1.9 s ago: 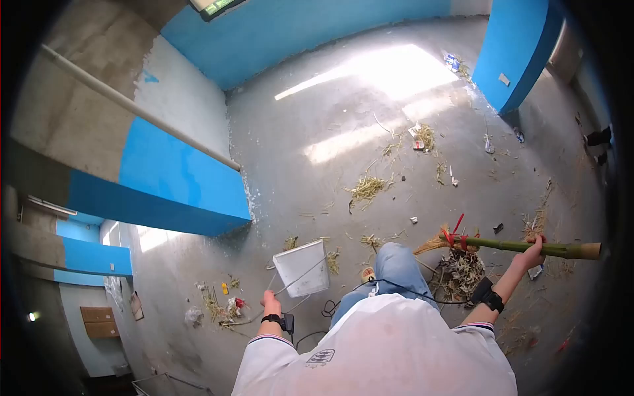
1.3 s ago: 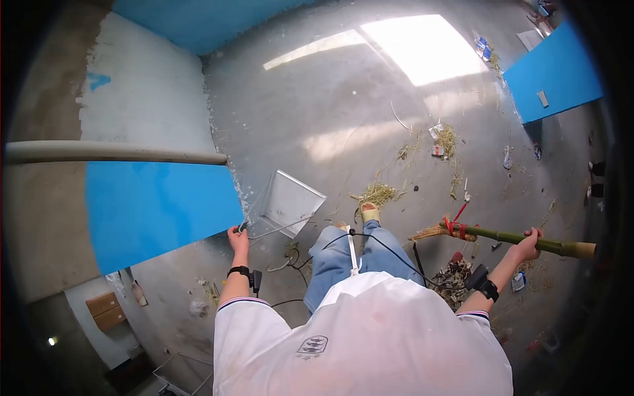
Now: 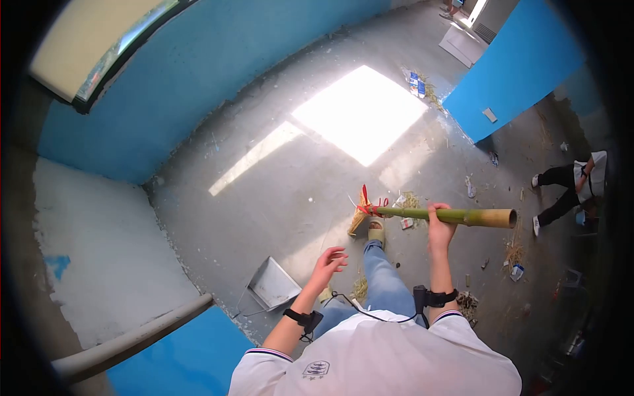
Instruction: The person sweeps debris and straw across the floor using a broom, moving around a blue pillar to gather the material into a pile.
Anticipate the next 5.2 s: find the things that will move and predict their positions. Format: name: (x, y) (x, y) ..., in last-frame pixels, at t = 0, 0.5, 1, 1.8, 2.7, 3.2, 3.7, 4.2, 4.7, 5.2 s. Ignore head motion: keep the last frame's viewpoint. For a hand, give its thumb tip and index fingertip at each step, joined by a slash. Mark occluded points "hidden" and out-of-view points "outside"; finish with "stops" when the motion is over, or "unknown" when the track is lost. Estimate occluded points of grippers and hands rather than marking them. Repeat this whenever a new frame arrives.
straw broom with green bamboo handle: (411, 213) (452, 107) (442, 31) (439, 22) (433, 46) (438, 75) (446, 38) (457, 23) (435, 21) (425, 10)
flattened blue and white carton: (417, 85) (417, 85) (417, 85) (417, 85) (419, 88) (413, 118) (402, 116) stops
crumpled clear plastic wrapper: hidden hidden (407, 73) (407, 73) (399, 95) (392, 111) stops
left hand: (343, 260)/(342, 248) (479, 128)/(479, 107) (457, 42)/(457, 38) (440, 18)/(439, 16) (442, 38)/(446, 42) (461, 75)/(463, 77) (470, 49)/(467, 54) (469, 30)/(468, 33) (434, 17)/(438, 20) (422, 9)/(424, 12)
right hand: (429, 205)/(433, 210) (437, 116)/(442, 106) (440, 65)/(430, 68) (433, 35)/(434, 35) (425, 61)/(425, 65) (431, 97)/(432, 102) (440, 52)/(439, 55) (452, 30)/(453, 32) (429, 31)/(431, 32) (422, 18)/(424, 19)

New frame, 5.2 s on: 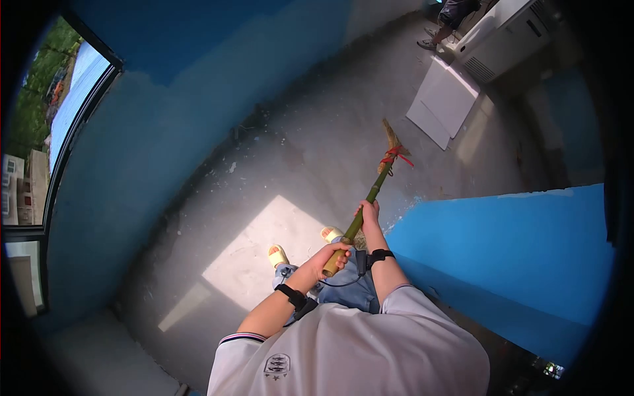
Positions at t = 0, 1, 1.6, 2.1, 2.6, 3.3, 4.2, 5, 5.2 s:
straw broom with green bamboo handle: (371, 196) (338, 302) (329, 371) (344, 270) (352, 284) outside (375, 309) (375, 381) outside
flattened blue and white carton: (320, 281) (320, 281) (320, 281) (320, 281) (320, 281) (348, 336) (374, 350) (384, 362) (381, 373)
crumpled clear plastic wrapper: (304, 286) (304, 286) (304, 286) (304, 286) (304, 286) (337, 327) hidden (344, 323) (345, 330)
left hand: (348, 249)/(354, 247) (351, 356)/(354, 358) outside (358, 306)/(359, 304) (365, 316)/(370, 316) outside (392, 348)/(388, 344) outside outside
right hand: (361, 201)/(365, 200) (330, 308)/(339, 299) (328, 382)/(332, 369) (364, 316)/(363, 292) (360, 319)/(364, 293) outside (369, 327)/(374, 304) (372, 395)/(370, 376) outside

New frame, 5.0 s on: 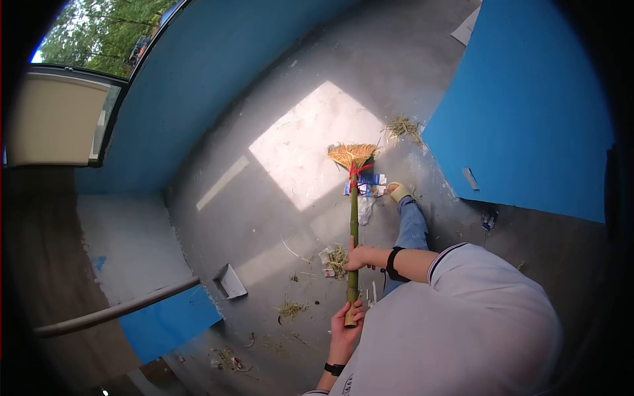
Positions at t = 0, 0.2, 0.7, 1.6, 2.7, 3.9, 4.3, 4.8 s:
straw broom with green bamboo handle: (354, 230) (341, 274) (352, 227) (394, 174) (362, 200) (293, 336) (280, 297) (287, 234)
flattened blue and white carton: (368, 185) (363, 211) (365, 207) (365, 207) (365, 207) (354, 224) (352, 212) (352, 212)
crumpled clear plastic wrapper: (365, 209) (363, 220) (360, 236) stops
clump of dry straw: (403, 129) (403, 129) (403, 129) (399, 116) (324, 216) (297, 289) (322, 239) (322, 239)
left hand: (347, 304)/(356, 302) (334, 348)/(343, 345) (354, 324)/(361, 309) (366, 241)/(369, 238) (342, 291)/(344, 280) (291, 394)/(294, 389) (282, 368)/(284, 360) (296, 293)/(300, 286)
right hand: (345, 268)/(355, 237) (333, 314)/(344, 283) (347, 271)/(359, 238) (376, 207)/(394, 186) (353, 233)/(372, 208) (293, 354)/(297, 331) (291, 310)/(298, 282) (303, 251)/(305, 226)

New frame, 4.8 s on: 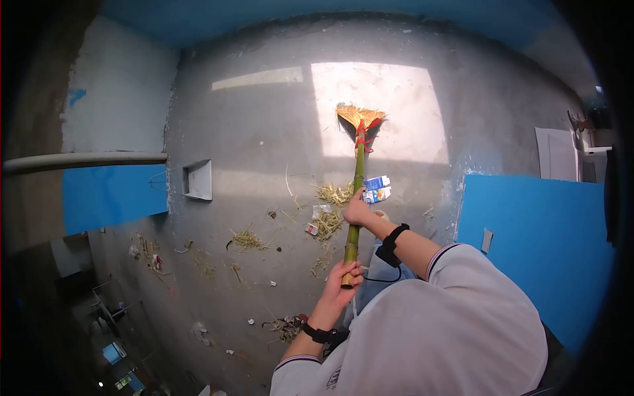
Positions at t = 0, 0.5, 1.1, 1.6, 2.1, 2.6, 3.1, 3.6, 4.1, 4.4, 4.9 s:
straw broom with green bamboo handle: (358, 188) (310, 295) (341, 256) (434, 191) (382, 236) (294, 317) (348, 284) (495, 191) (486, 191) (437, 222) (374, 291)
clump of dry straw: (335, 195) (335, 214) (329, 205) (329, 205) (329, 205) (316, 275) (332, 213) stops
left hand: (353, 265)/(356, 257) (307, 372)/(314, 360) (328, 358)/(331, 341) (407, 267)/(407, 257) (354, 312)/(353, 305) (286, 378)/(291, 370) (323, 363)/(325, 352) (484, 250)/(479, 238) (481, 240)/(476, 228) (431, 295)/(427, 281) (331, 362)/(333, 351)
right hand: (348, 211)/(365, 187) (302, 312)/(318, 292) (323, 288)/(346, 257) (403, 208)/(425, 196) (359, 253)/(364, 248) (290, 326)/(302, 303) (332, 289)/(356, 263) (475, 197)/(483, 190) (466, 197)/(472, 199) (410, 225)/(421, 219) (348, 289)/(375, 274)

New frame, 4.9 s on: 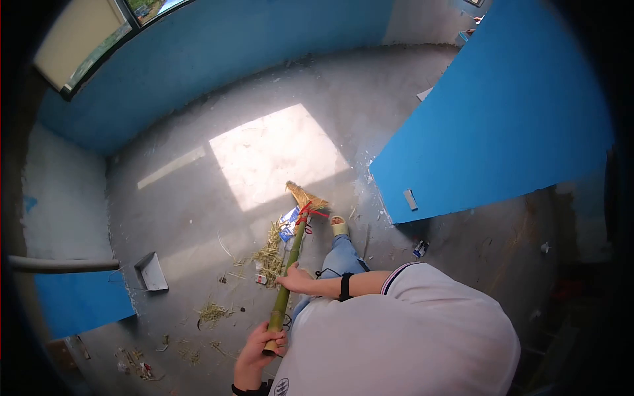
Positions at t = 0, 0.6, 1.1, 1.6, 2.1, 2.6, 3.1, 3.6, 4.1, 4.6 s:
straw broom with green bamboo handle: (292, 261) (364, 149) (372, 143) (337, 184) (281, 296) (292, 282) (345, 232) (366, 220) (365, 201) (352, 196)
flattened blue and white carton: (290, 224) (290, 224) (290, 224) (290, 224) (267, 256) (289, 225) stops
left hand: (281, 333)/(279, 324) (364, 199)/(360, 195) (363, 168)/(364, 170) (327, 229)/(327, 231) (275, 346)/(279, 337) (315, 308)/(301, 293) (357, 257)/(357, 255) (383, 240)/(370, 227) (374, 231)/(331, 208) (356, 223)/(292, 201)
right hand: (279, 278)/(300, 259) (355, 170)/(357, 173) (356, 168)/(375, 161) (322, 207)/(338, 192) (282, 284)/(286, 281) (293, 217)/(257, 226) (404, 159)/(356, 154) (364, 195)/(343, 178) (368, 219)/(340, 202) (372, 183)/(357, 171)

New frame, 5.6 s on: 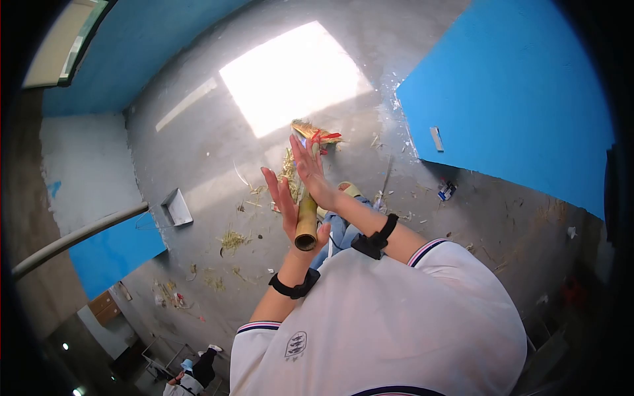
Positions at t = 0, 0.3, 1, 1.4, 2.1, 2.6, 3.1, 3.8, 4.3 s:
straw broom with green bamboo handle: (310, 188) (318, 191) (284, 206) (302, 206) (299, 223) (263, 293) (251, 316) (274, 244) (261, 316)
flattened blue and white carton: (302, 145) (302, 145) (302, 145) (302, 145) (302, 145) (271, 209) (270, 229) (270, 229) (266, 238)
crumpled clear plastic wrapper: (308, 177) (308, 177) (308, 177) (308, 177) (308, 177) (308, 177) (308, 177) (308, 177) (292, 242)
clump of dry straw: (288, 172) (288, 172) (288, 172) (288, 172) (288, 172) (273, 219) (272, 242) stops
left hand: (335, 225)/(279, 182) (334, 241)/(295, 204) (273, 269)/(251, 250) (263, 281)/(260, 260) (281, 278)/(283, 271) (260, 346)/(260, 340) (251, 365)/(250, 353) (265, 292)/(268, 289) (260, 363)/(261, 360)
right hand: (297, 165)/(294, 138) (327, 158)/(341, 144) (292, 176)/(300, 183) (293, 201)/(296, 204) (305, 209)/(314, 199) (276, 286)/(282, 271) (258, 310)/(264, 299) (280, 238)/(292, 222) (266, 311)/(267, 294)

